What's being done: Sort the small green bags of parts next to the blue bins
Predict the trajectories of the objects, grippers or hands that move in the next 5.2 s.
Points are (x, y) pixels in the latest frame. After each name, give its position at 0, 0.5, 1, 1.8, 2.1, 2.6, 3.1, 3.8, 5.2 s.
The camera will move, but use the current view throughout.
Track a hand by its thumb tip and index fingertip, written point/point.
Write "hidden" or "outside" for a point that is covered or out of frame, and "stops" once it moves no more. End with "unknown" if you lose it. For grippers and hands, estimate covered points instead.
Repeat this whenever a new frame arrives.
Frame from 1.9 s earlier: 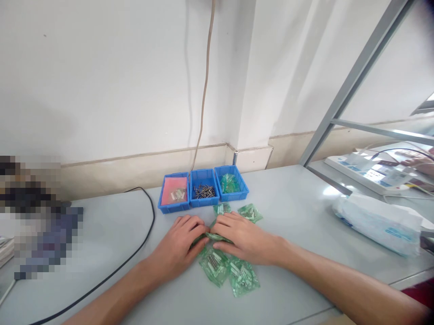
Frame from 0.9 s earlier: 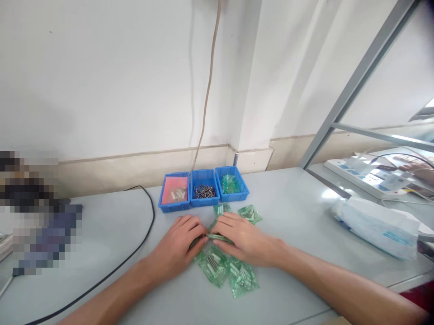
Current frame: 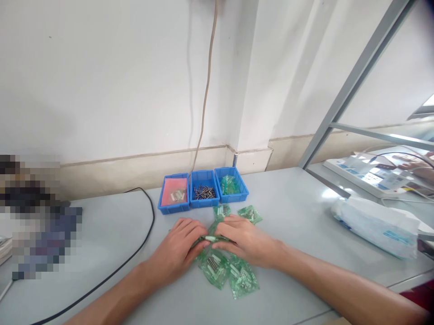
left hand: (206, 241)/(207, 243) (205, 239)/(205, 240) (203, 236)/(203, 245) (201, 239)/(200, 248) (201, 239)/(199, 248) (202, 239)/(204, 244) (197, 231)/(200, 235) (203, 236)/(205, 239) (197, 241)/(209, 236)
right hand: (213, 247)/(219, 244) (220, 232)/(217, 229) (217, 235)/(212, 234) (215, 238)/(213, 236) (215, 240)/(212, 236) (219, 233)/(212, 233) (223, 231)/(209, 224) (222, 231)/(217, 222) (222, 227)/(221, 228)

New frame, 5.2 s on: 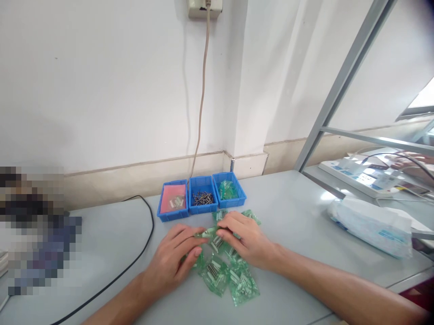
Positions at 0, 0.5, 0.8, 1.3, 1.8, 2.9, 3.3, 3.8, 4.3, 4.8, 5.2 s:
left hand: (197, 248)/(208, 242) (199, 239)/(205, 230) (197, 238)/(203, 227) (195, 238)/(204, 235) (197, 239)/(203, 236) (196, 238)/(202, 233) (195, 237)/(205, 221) (193, 237)/(208, 227) (196, 241)/(207, 230) (197, 242)/(208, 233) (197, 242)/(208, 234)
right hand: (221, 232)/(219, 233) (221, 233)/(225, 246) (220, 236)/(225, 248) (217, 234)/(220, 242) (217, 237)/(212, 229) (221, 228)/(217, 226) (225, 231)/(212, 230) (226, 229)/(212, 224) (224, 230)/(208, 224) (224, 234)/(211, 232) (224, 232)/(216, 234)

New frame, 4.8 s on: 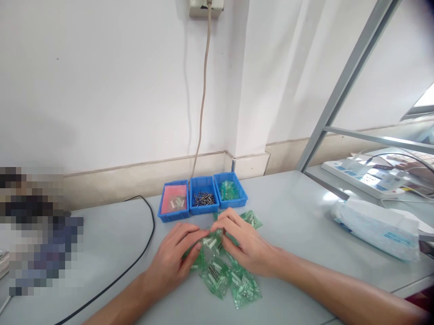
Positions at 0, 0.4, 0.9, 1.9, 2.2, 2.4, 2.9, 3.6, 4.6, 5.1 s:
left hand: (197, 243)/(209, 234) (198, 243)/(209, 235) (200, 245)/(205, 246) (202, 246)/(201, 255) (202, 246)/(202, 255) (202, 246)/(201, 254) (200, 245)/(203, 250) (198, 242)/(202, 248) (199, 243)/(204, 242) (198, 243)/(205, 228)
right hand: (225, 235)/(212, 233) (225, 234)/(217, 235) (222, 234)/(216, 235) (220, 240)/(212, 233) (220, 241)/(211, 233) (219, 242)/(211, 234) (222, 239)/(219, 242) (226, 238)/(211, 231) (221, 231)/(218, 232) (222, 233)/(218, 234)

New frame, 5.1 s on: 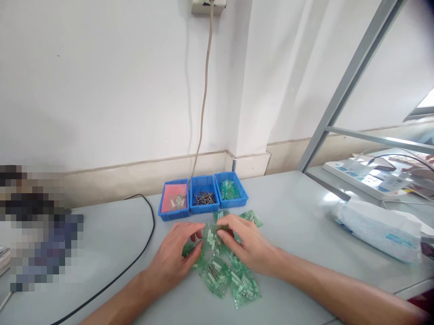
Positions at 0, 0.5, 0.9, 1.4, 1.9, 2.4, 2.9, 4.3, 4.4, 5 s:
small green bag of parts: (213, 239) (213, 250) (212, 250) (212, 250) (211, 259) (211, 252) (212, 248) (211, 240) stops
left hand: (199, 242)/(205, 228) (197, 244)/(206, 227) (197, 242)/(206, 230) (197, 245)/(207, 231) (199, 248)/(210, 245) (200, 248)/(210, 234) (205, 255)/(210, 231) (205, 250)/(206, 225) (206, 250)/(206, 224) (208, 249)/(204, 220)
right hand: (222, 232)/(218, 233) (217, 241)/(216, 244) (217, 241)/(215, 244) (217, 243)/(214, 244) (215, 249)/(215, 252) (217, 239)/(214, 243) (219, 234)/(213, 236) (224, 228)/(220, 229) (225, 227)/(224, 232) (227, 229)/(210, 232)

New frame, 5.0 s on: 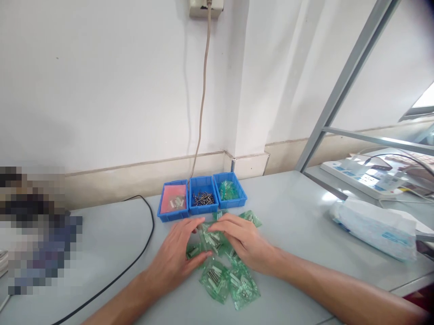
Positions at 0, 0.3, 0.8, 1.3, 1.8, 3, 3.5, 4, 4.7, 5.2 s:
left hand: (207, 249)/(203, 220) (203, 245)/(202, 218) (205, 244)/(202, 217) (205, 244)/(205, 224) (204, 246)/(205, 228) (202, 244)/(205, 230) (202, 245)/(205, 230) (204, 245)/(207, 231) (205, 247)/(208, 236) (206, 249)/(208, 237)

